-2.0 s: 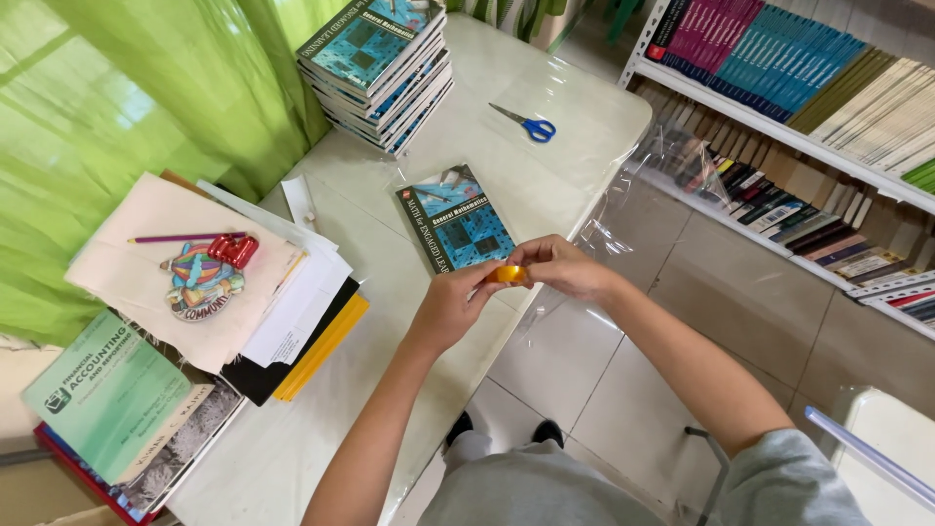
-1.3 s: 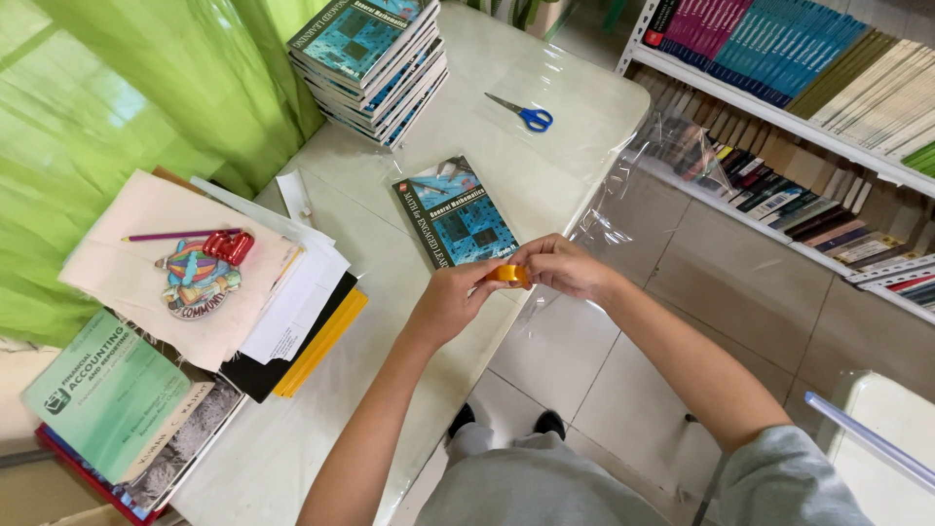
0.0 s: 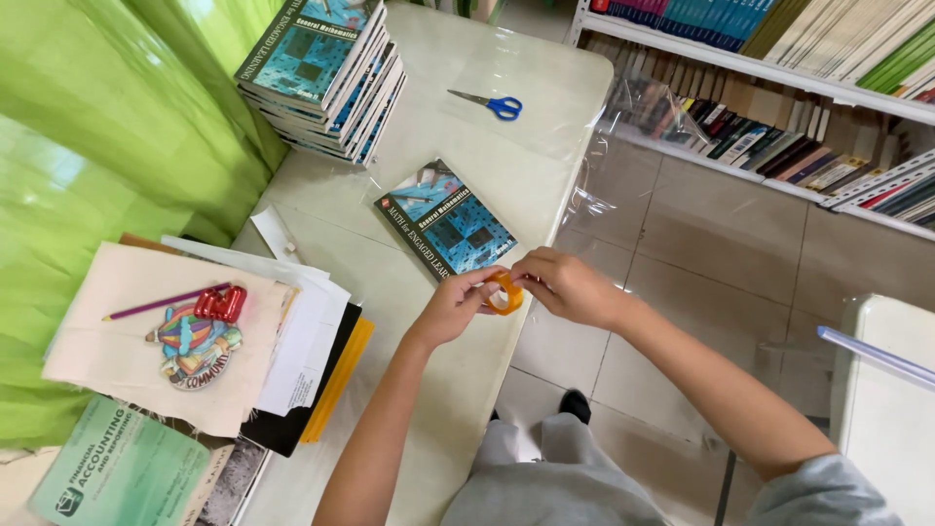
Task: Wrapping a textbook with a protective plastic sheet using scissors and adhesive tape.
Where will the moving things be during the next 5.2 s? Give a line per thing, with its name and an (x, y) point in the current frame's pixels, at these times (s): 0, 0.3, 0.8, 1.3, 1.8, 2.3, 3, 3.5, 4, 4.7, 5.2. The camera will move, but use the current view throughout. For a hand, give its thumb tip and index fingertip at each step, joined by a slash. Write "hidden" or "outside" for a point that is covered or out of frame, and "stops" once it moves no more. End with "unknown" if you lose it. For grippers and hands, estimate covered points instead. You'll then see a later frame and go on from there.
orange tape roll: (504, 294) (509, 302) (578, 264) (613, 267) (585, 286) (553, 312) (557, 308) (557, 312) (558, 335) (550, 323) (551, 327)
left hand: (495, 284)/(507, 271) (503, 291)/(516, 281) (565, 254)/(575, 242) (597, 260)/(598, 245) (571, 282)/(576, 283) (538, 320)/(531, 313) (555, 305)/(550, 299) (554, 298)/(548, 295) (524, 319)/(520, 317) (518, 305)/(515, 306) (509, 313)/(499, 311)
right hand: (523, 288)/(515, 278) (532, 295)/(528, 287) (613, 264)/(598, 247) (641, 254)/(631, 244) (621, 268)/(616, 259) (579, 296)/(573, 287) (562, 295)/(558, 289) (551, 310)/(529, 297) (564, 329)/(564, 349) (555, 319)/(555, 337) (555, 322)/(555, 343)

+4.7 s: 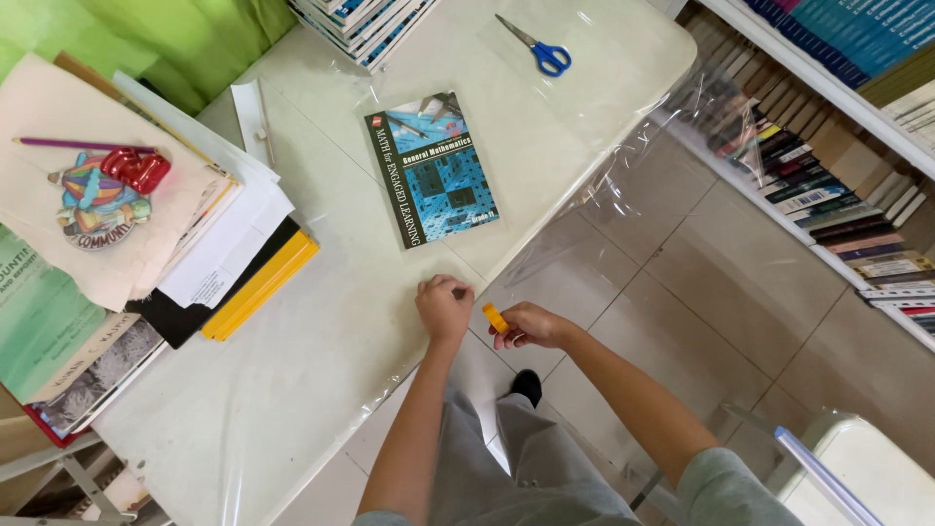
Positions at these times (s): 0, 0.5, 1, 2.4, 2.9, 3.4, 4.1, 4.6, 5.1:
orange tape roll: (495, 319) (494, 322) (481, 312) (486, 337) (493, 329) (494, 320) (508, 346) stops
blue-handled scissors: (536, 48) (536, 48) (536, 48) (543, 44) (563, 96) (516, 205) (471, 258) (544, 296) (545, 316)
left hand: (470, 287)/(465, 288) (460, 292)/(450, 285) (496, 317)/(488, 325) (500, 334)/(487, 346) (511, 328)/(490, 331) (509, 328)/(493, 318) (506, 343)/(513, 347) (498, 329)/(493, 331) (496, 331)/(502, 329)
right hand: (502, 316)/(493, 334) (501, 320)/(492, 340) (495, 310)/(494, 338) (548, 92)/(549, 71) (565, 123)/(581, 120) (516, 237)/(539, 230) (474, 288)/(500, 264) (557, 315)/(575, 293) (559, 333)/(580, 313)

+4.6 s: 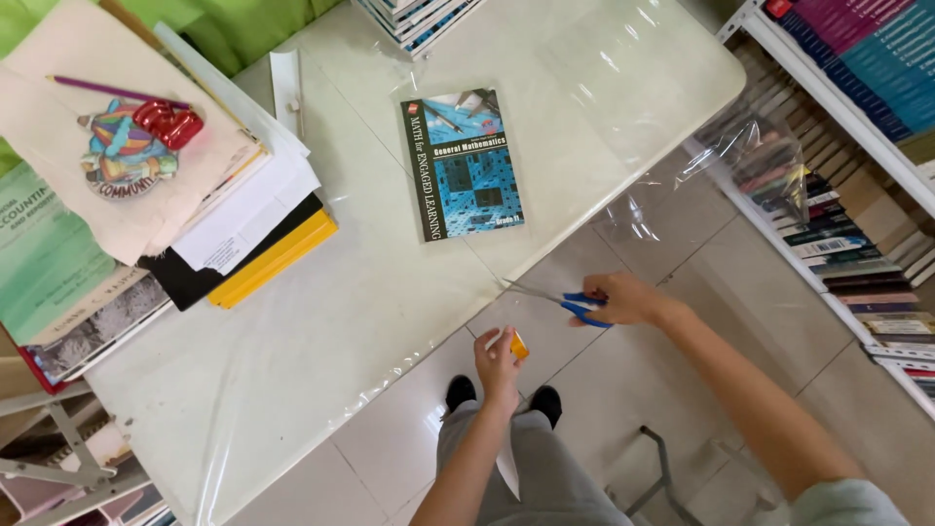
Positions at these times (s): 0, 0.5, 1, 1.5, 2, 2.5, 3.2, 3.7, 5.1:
orange tape roll: (516, 346) (517, 348) (523, 380) (526, 360) (527, 345) (527, 349) (535, 322) (528, 321) (536, 350)
blue-handled scissors: (564, 301) (562, 322) (583, 334) (538, 305) (544, 292) (525, 279) (487, 262) (584, 282) (594, 311)
left hand: (508, 329)/(502, 331) (507, 330)/(512, 330) (523, 361)/(523, 359) (532, 353)/(522, 339) (541, 356)/(523, 337) (524, 336)/(522, 353) (535, 317)/(538, 325) (523, 311)/(529, 324) (529, 336)/(531, 332)
right hand: (574, 321)/(593, 302) (571, 340)/(593, 323) (596, 349)/(615, 334) (528, 342)/(535, 324) (532, 325)/(538, 312) (526, 301)/(535, 288) (509, 279)/(511, 260) (585, 303)/(620, 300) (606, 339)/(628, 317)

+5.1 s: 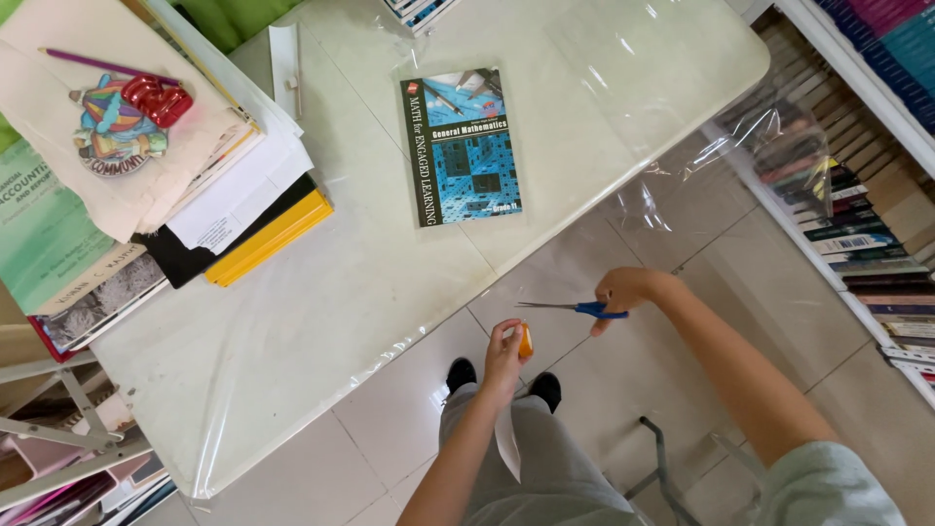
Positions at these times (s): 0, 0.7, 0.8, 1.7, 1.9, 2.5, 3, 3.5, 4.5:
orange tape roll: (523, 342) (538, 323) (536, 322) (538, 313) (533, 324) (542, 305) (548, 314) (544, 319) (541, 338)
blue-handled scissors: (577, 307) (554, 276) (551, 279) (548, 261) (532, 252) (492, 254) (484, 248) (593, 283) (596, 298)
left hand: (517, 328)/(520, 324) (544, 323)/(535, 305) (544, 324)/(535, 305) (550, 325)/(536, 322) (540, 315)/(538, 332) (545, 305)/(550, 314) (544, 305)/(551, 316) (536, 304)/(523, 305) (536, 324)/(532, 316)
right hand: (592, 335)/(617, 314) (546, 313)/(552, 302) (543, 311)/(552, 301) (545, 288)/(554, 278) (535, 277)/(545, 266) (521, 265)/(515, 244) (512, 262)/(515, 242) (602, 305)/(630, 303) (608, 321)/(642, 311)

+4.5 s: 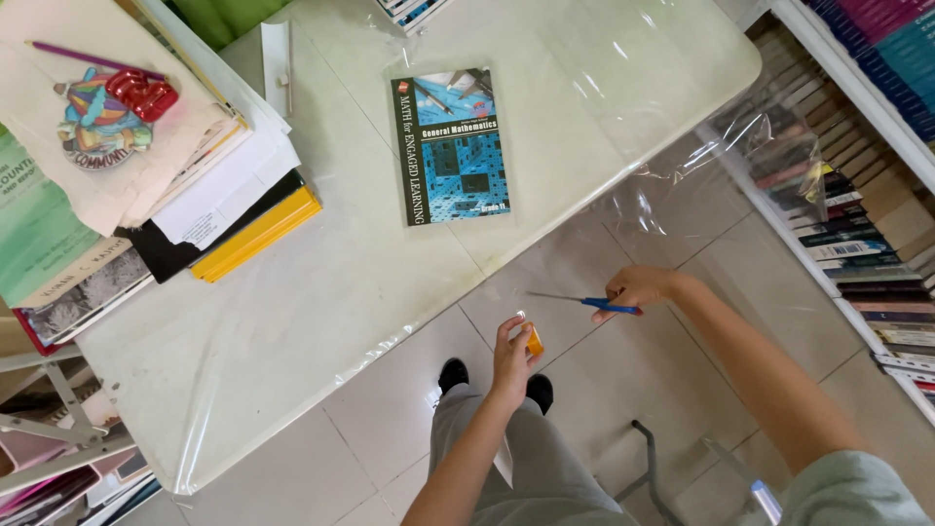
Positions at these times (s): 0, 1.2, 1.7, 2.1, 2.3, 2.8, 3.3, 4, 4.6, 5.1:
orange tape roll: (530, 340) (474, 347) (465, 339) (471, 334) (472, 333) (458, 330) (463, 334) (465, 336) (496, 355) (515, 337)
blue-handled scissors: (584, 301) (476, 296) (436, 285) (429, 286) (420, 282) (493, 278) (509, 326) (505, 318) (541, 311) (556, 301)
left hand: (526, 326)/(522, 318) (475, 359)/(477, 348) (463, 333)/(469, 345) (470, 326)/(477, 344) (473, 325)/(476, 340) (460, 329)/(459, 335) (455, 320)/(461, 315) (451, 321)/(465, 323) (500, 359)/(498, 337) (528, 349)/(522, 311)
right hand: (596, 324)/(630, 314) (470, 322)/(484, 317) (460, 298)/(458, 278) (454, 295)/(451, 277) (448, 294)/(444, 274) (497, 302)/(525, 299) (511, 350)/(551, 349) (513, 338)/(548, 330) (541, 340)/(550, 338) (539, 327)/(549, 321)

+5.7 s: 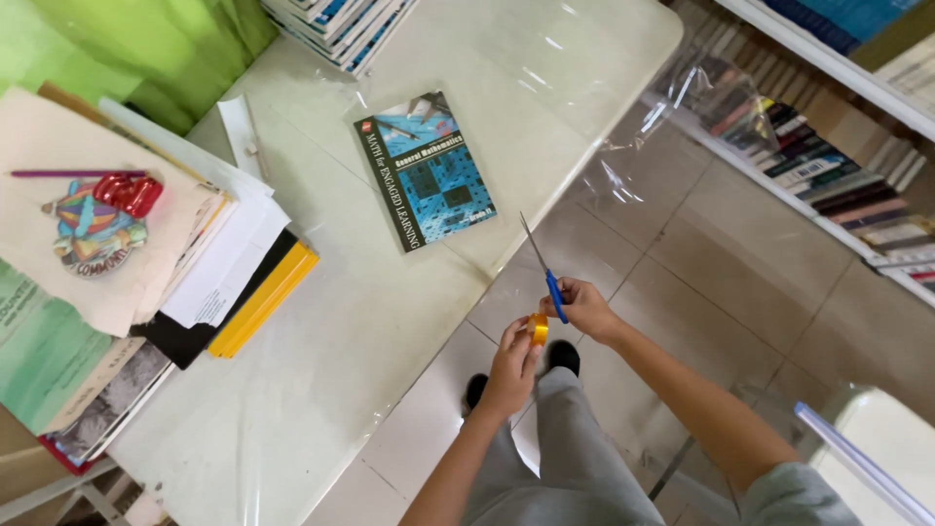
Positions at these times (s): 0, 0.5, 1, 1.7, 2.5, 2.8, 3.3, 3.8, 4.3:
orange tape roll: (538, 329) (561, 318) (554, 299) (558, 291) (554, 304) (560, 321) (578, 320) (539, 362) (522, 377)
blue-handled scissors: (549, 276) (518, 253) (500, 254) (593, 242) (587, 263) (605, 273) (580, 273) (553, 312) (536, 324)
left hand: (537, 348)/(537, 333) (560, 317)/(562, 321) (565, 303)/(558, 302) (557, 290)/(550, 293) (544, 297)/(542, 291) (558, 315)/(553, 307) (593, 325)/(577, 306) (553, 367)/(535, 330) (536, 395)/(523, 375)
right hand: (543, 305)/(548, 298) (543, 267)/(543, 254) (525, 259)/(517, 240) (613, 260)/(633, 240) (610, 273)/(627, 259) (631, 286)/(649, 270) (584, 302)/(583, 294) (551, 341)/(554, 333) (530, 350)/(534, 347)

